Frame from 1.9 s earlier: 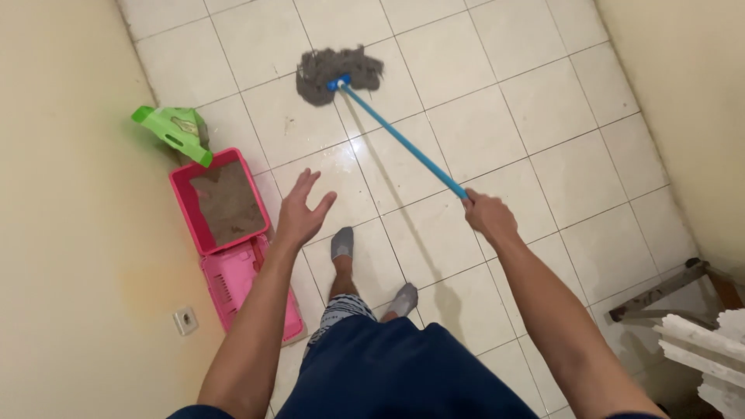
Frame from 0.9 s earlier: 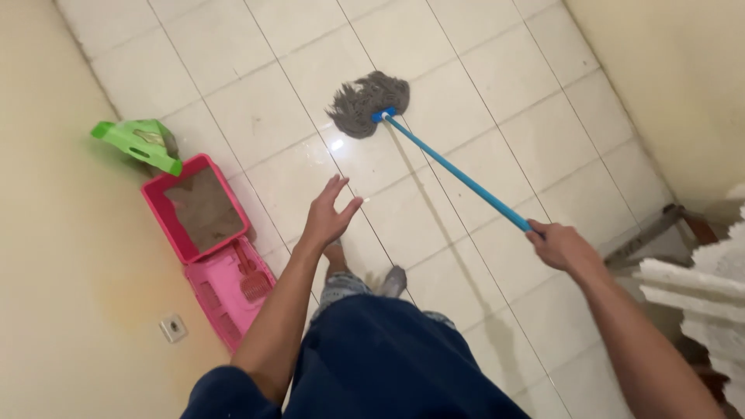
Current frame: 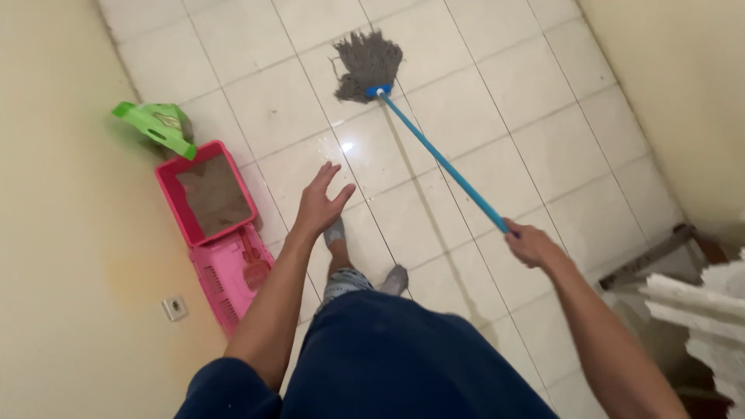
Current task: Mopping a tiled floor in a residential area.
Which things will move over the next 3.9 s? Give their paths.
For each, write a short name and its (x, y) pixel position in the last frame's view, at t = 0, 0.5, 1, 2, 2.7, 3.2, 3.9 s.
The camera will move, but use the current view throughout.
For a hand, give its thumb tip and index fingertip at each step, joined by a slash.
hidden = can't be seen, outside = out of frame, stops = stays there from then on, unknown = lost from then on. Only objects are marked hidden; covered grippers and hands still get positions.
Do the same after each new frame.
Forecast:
string mop with blue handle: (427, 144) (422, 148) (307, 96) (415, 180) (267, 139) (380, 200) (286, 151)
left hand: (353, 187)/(339, 164) (334, 201)/(321, 179) (228, 184)/(213, 168) (290, 227)/(274, 208) (222, 225)/(205, 206) (299, 262)/(280, 242) (239, 236)/(220, 218)
right hand: (509, 235)/(502, 219) (517, 225)/(534, 234) (392, 153)/(410, 160) (544, 215)/(562, 209) (344, 190)/(349, 178) (504, 248)/(498, 231) (381, 182)/(379, 169)

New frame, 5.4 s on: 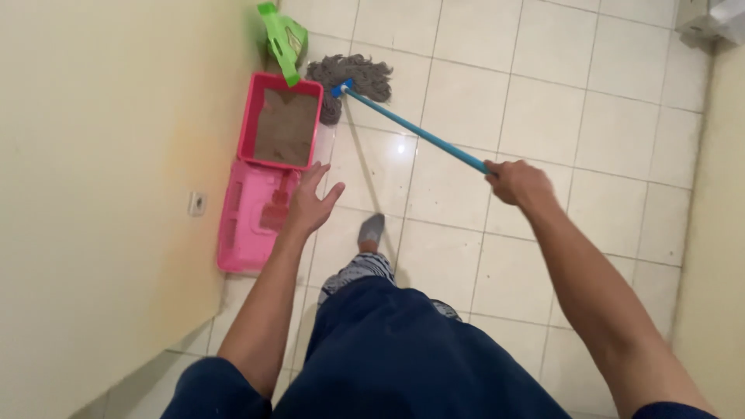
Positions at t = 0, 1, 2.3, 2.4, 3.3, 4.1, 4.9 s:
string mop with blue handle: (398, 120) (558, 226) (623, 154) (623, 157) (647, 278) (640, 332) (616, 320)
left hand: (341, 186)/(327, 166) (473, 179)/(468, 151) (489, 101)/(487, 78) (498, 101)/(498, 76) (498, 166)/(501, 141) (536, 224)/(544, 199) (530, 224)/(537, 199)
right hand: (490, 178)/(489, 167) (692, 322)/(683, 308) (682, 153)/(677, 159) (645, 151)/(649, 155) (727, 292)/(705, 297) (699, 351)/(687, 354) (625, 306)/(618, 305)

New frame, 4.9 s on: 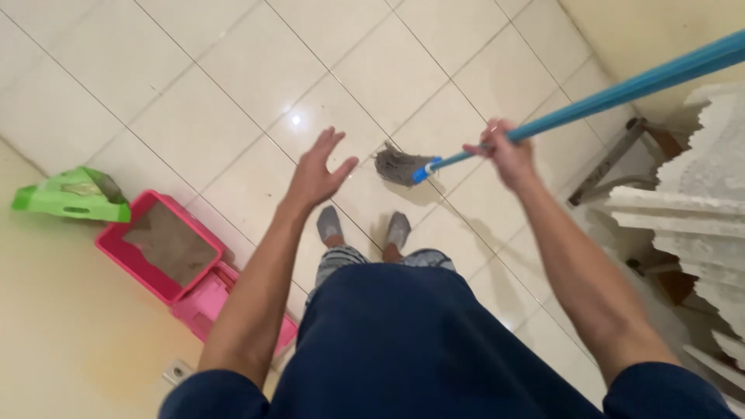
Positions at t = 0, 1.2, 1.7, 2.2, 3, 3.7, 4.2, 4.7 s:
string mop with blue handle: (495, 143) (499, 111) (295, 39) (176, 53) (214, 13) outside outside outside
left hand: (356, 161)/(343, 133) (330, 131)/(316, 101) (175, 158)/(148, 136) (155, 205)/(130, 194) (294, 4)/outside (76, 31)/(67, 23) (20, 36)/(1, 17) outside
right hand: (491, 127)/(486, 131) (516, 68)/(509, 90) outside/(295, 28) (189, 34)/(193, 35) outside outside outside outside

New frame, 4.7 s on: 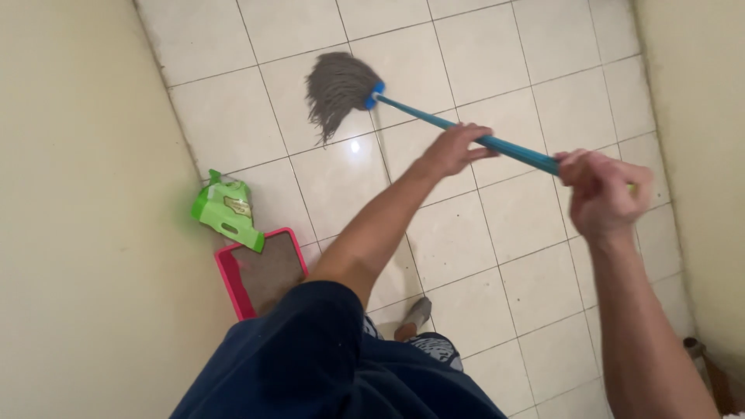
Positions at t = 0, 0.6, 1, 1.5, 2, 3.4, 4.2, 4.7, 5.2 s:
string mop with blue handle: (436, 121) (343, 148) (352, 197) (543, 241) (453, 290) (680, 295) (561, 259) (691, 208) outside
left hand: (496, 156)/(492, 138) (410, 158)/(404, 146) (405, 196)/(399, 185) (587, 242)/(577, 228) (509, 270)/(499, 257) (715, 311)/(697, 300) (572, 248)/(560, 235) (686, 214)/(688, 191) outside
right hand: (598, 159)/(587, 193) (503, 138)/(505, 172) (497, 203)/(506, 225) outside (648, 317)/(649, 337) outside (729, 276)/(721, 289) outside outside

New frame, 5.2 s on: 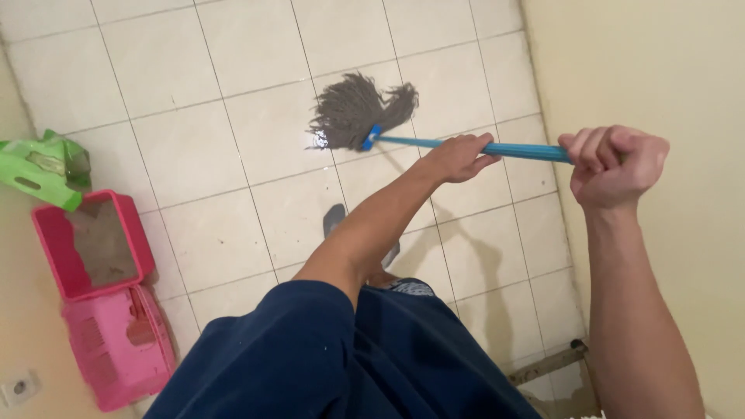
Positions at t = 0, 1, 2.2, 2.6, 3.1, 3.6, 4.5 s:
string mop with blue handle: (431, 143) (272, 31) (305, 25) (271, 96) (470, 88) (478, 129) (363, 165)
left hand: (499, 159)/(487, 153) (329, 73)/(320, 49) (367, 55)/(362, 40) (331, 111)/(323, 99) (497, 117)/(496, 102) (531, 150)/(520, 141) (398, 171)/(391, 158)
right hand: (623, 139)/(624, 174) (365, 30)/(379, 48) outside/(436, 21) (381, 60)/(397, 79) (607, 105)/(608, 130) (675, 127)/(675, 157) (480, 166)/(487, 184)

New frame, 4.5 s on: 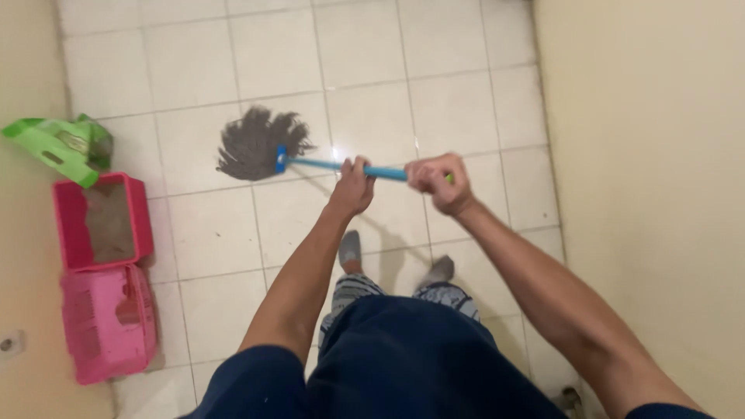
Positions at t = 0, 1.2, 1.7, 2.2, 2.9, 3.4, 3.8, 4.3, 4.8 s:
string mop with blue handle: (328, 165) (488, 146) (479, 123) (677, 113) (596, 142) (586, 155) (692, 162) (712, 167) (667, 67)
left hand: (374, 179)/(368, 166) (532, 170)/(520, 159) (492, 153)/(491, 139) (662, 158)/(666, 144) (611, 170)/(599, 159) (603, 177)/(590, 167) (685, 195)/(678, 184) (707, 213)/(703, 198) (664, 131)/(662, 119)
right hand: (428, 171)/(435, 190) (675, 154)/(670, 181) (612, 140)/(615, 161) outside outside outside outside outside outside

